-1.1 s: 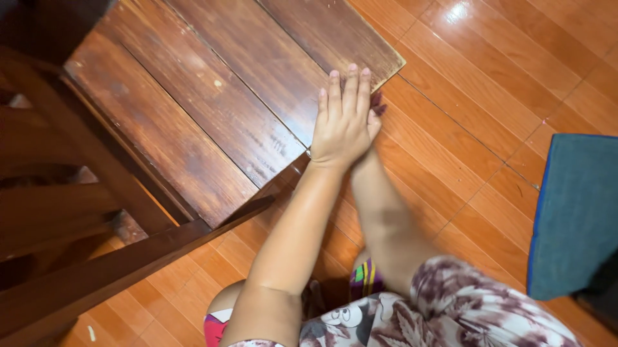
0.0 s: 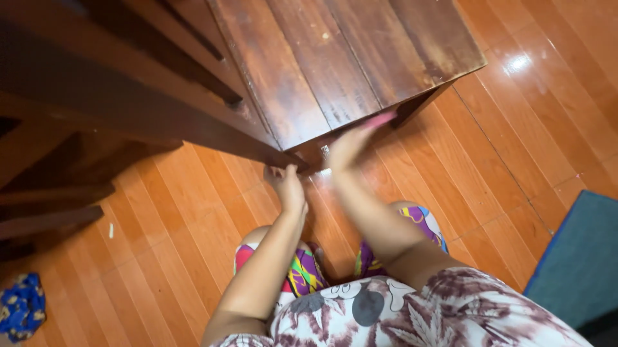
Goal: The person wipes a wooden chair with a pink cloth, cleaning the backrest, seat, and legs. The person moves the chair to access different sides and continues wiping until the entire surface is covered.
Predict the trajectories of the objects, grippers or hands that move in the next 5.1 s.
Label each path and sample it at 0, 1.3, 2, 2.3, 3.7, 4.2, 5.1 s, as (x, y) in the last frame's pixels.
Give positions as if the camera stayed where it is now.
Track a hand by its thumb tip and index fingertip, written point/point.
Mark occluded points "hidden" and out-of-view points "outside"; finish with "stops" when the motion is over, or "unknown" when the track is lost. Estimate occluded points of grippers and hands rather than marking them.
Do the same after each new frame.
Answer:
pink cloth: (379, 120) (329, 148) (423, 101) (327, 101) (432, 58) (372, 76) (331, 76)
left hand: (293, 165)/(277, 159) (298, 159)/(304, 143) (350, 149)/(351, 143) (332, 150)/(334, 132) (353, 105)/(336, 80) (326, 99)/(320, 75) (335, 105)/(321, 68)
right hand: (358, 125)/(383, 117) (317, 150)/(323, 143) (415, 100)/(425, 93) (319, 121)/(310, 111) (424, 66)/(422, 55) (374, 125)/(362, 91) (308, 112)/(305, 97)

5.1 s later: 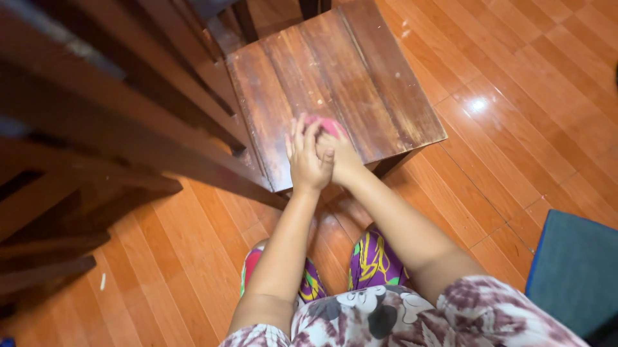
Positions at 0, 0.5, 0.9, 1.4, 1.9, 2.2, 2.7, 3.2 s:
pink cloth: (325, 126) (304, 117) (397, 109) (295, 130) (261, 151) (269, 188) (274, 160) (273, 148)
left hand: (333, 147)/(319, 121) (326, 154)/(322, 140) (319, 158)/(306, 140) (308, 180)/(307, 172) (251, 223)/(234, 194) (254, 231)/(232, 201) (278, 213)/(252, 201) (318, 200)/(305, 176)
right hand: (309, 155)/(306, 144) (308, 136)/(307, 120) (382, 116)/(376, 116) (297, 129)/(287, 123) (261, 157)/(262, 140) (250, 162)/(246, 154) (279, 165)/(273, 152) (275, 161)/(262, 151)

